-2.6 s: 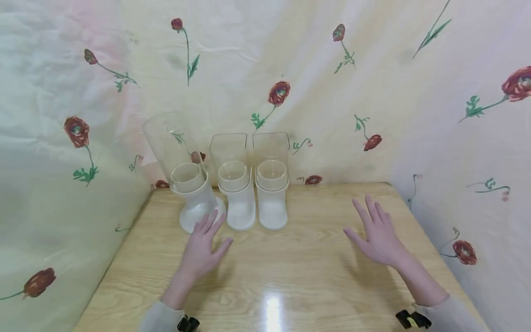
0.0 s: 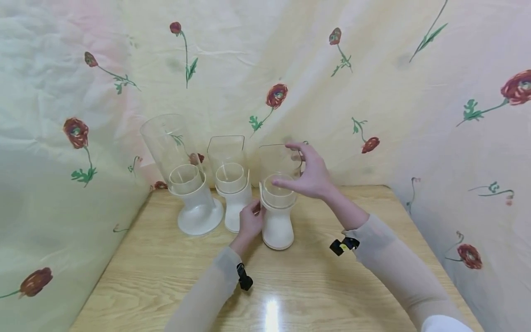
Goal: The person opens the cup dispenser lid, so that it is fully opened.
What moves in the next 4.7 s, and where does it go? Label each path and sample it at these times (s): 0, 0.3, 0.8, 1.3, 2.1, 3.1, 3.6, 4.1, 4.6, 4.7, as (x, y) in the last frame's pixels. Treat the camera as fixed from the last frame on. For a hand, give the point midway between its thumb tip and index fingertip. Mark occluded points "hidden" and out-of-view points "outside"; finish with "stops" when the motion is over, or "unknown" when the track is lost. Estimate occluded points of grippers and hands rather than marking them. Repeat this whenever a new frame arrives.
white cup dispenser base: (278, 214) (279, 217) (279, 225) (281, 236) (279, 246) (280, 251) (281, 251) (283, 251) stops
clear plastic dispenser lid: (280, 170) (281, 172) (281, 179) (283, 189) (283, 201) (280, 207) stops
left hand: (274, 203) (274, 206) (273, 213) (273, 224) (271, 233) (271, 241) stops
right hand: (288, 162) (289, 166) (289, 175) (290, 185) (290, 199) (295, 203) (298, 209) stops

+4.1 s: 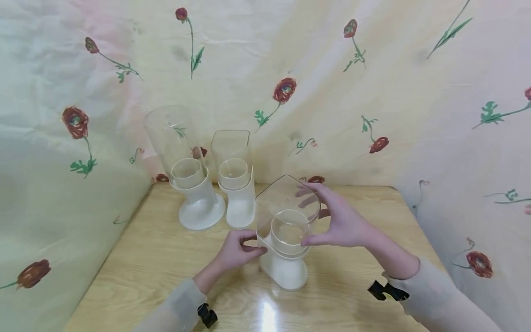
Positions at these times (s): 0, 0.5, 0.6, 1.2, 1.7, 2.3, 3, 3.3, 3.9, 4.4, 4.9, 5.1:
left hand: (275, 243) (275, 243) (275, 244) (276, 243) (278, 245) (279, 232) (291, 234) stops
right hand: (308, 212) (307, 212) (307, 211) (308, 212) (311, 215) (317, 198) (290, 202) (289, 202) (289, 201) (290, 202) (301, 197) (304, 203)

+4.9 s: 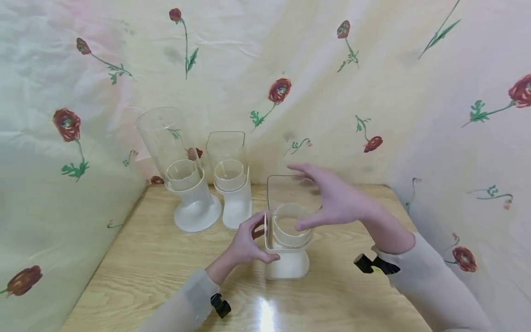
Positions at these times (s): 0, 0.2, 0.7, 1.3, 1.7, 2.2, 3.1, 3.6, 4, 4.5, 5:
clear plastic dispenser lid: (293, 205) (294, 205) (294, 205) (295, 202) (294, 202) (298, 204) (303, 206) (303, 207) (303, 207) (306, 205) (310, 200)
right hand: (297, 196) (301, 203) (303, 208) (304, 205) (308, 196) (304, 188) (293, 203) (294, 205) (296, 207) (297, 206) (301, 198)

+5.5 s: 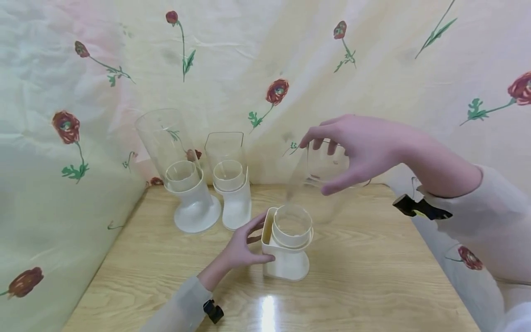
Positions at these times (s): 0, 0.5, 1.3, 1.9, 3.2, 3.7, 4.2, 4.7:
white cup dispenser base: (290, 243) (285, 243) (278, 239) (275, 234) (273, 204) (273, 202) stops
clear plastic dispenser lid: (326, 179) (339, 179) (339, 178) (340, 178) (329, 199) (322, 197) (318, 198) (318, 200)
left hand: (281, 234) (275, 232) (268, 219) (271, 219) (271, 195) stops
right hand: (320, 170) (334, 167) (335, 159) (338, 161) (330, 175) (327, 180) stops

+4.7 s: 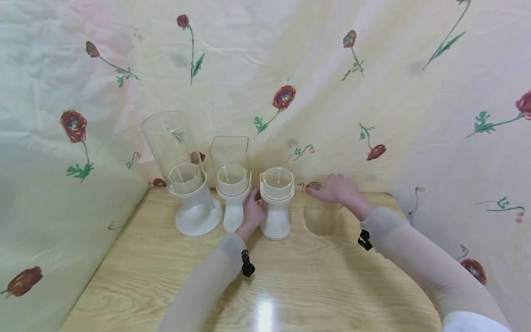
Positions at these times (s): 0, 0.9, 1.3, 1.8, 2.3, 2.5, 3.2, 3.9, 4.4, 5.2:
white cup dispenser base: (276, 204) (289, 216) stops
white cup dispenser with clear lid: (233, 187) (233, 187) (234, 188) (234, 188) (236, 190) (235, 191) (238, 197) (240, 206) (245, 215) (254, 222)
left hand: (274, 195) (230, 202) (231, 193) (232, 193) (234, 196) (237, 195) (235, 197) (236, 205) (240, 213) (249, 219)
right hand: (328, 186) (263, 140) (244, 151) (245, 158) (245, 159) (244, 159) (248, 165) (251, 172) (258, 180) (270, 191)

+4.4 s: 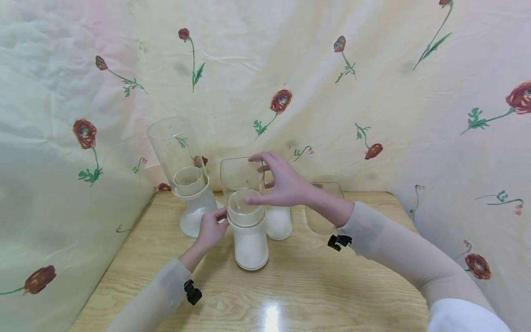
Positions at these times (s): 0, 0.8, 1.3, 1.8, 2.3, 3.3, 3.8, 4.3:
white cup dispenser with clear lid: (246, 215) (255, 222) (262, 225) (274, 232) (285, 236) (289, 242) stops
left hand: (242, 213) (250, 219) (256, 221) (267, 226) (277, 230) (279, 236) (281, 235) (282, 230)
right hand: (256, 179) (267, 189) (275, 194) (289, 200) (301, 205) (307, 213) (308, 210) (310, 210)

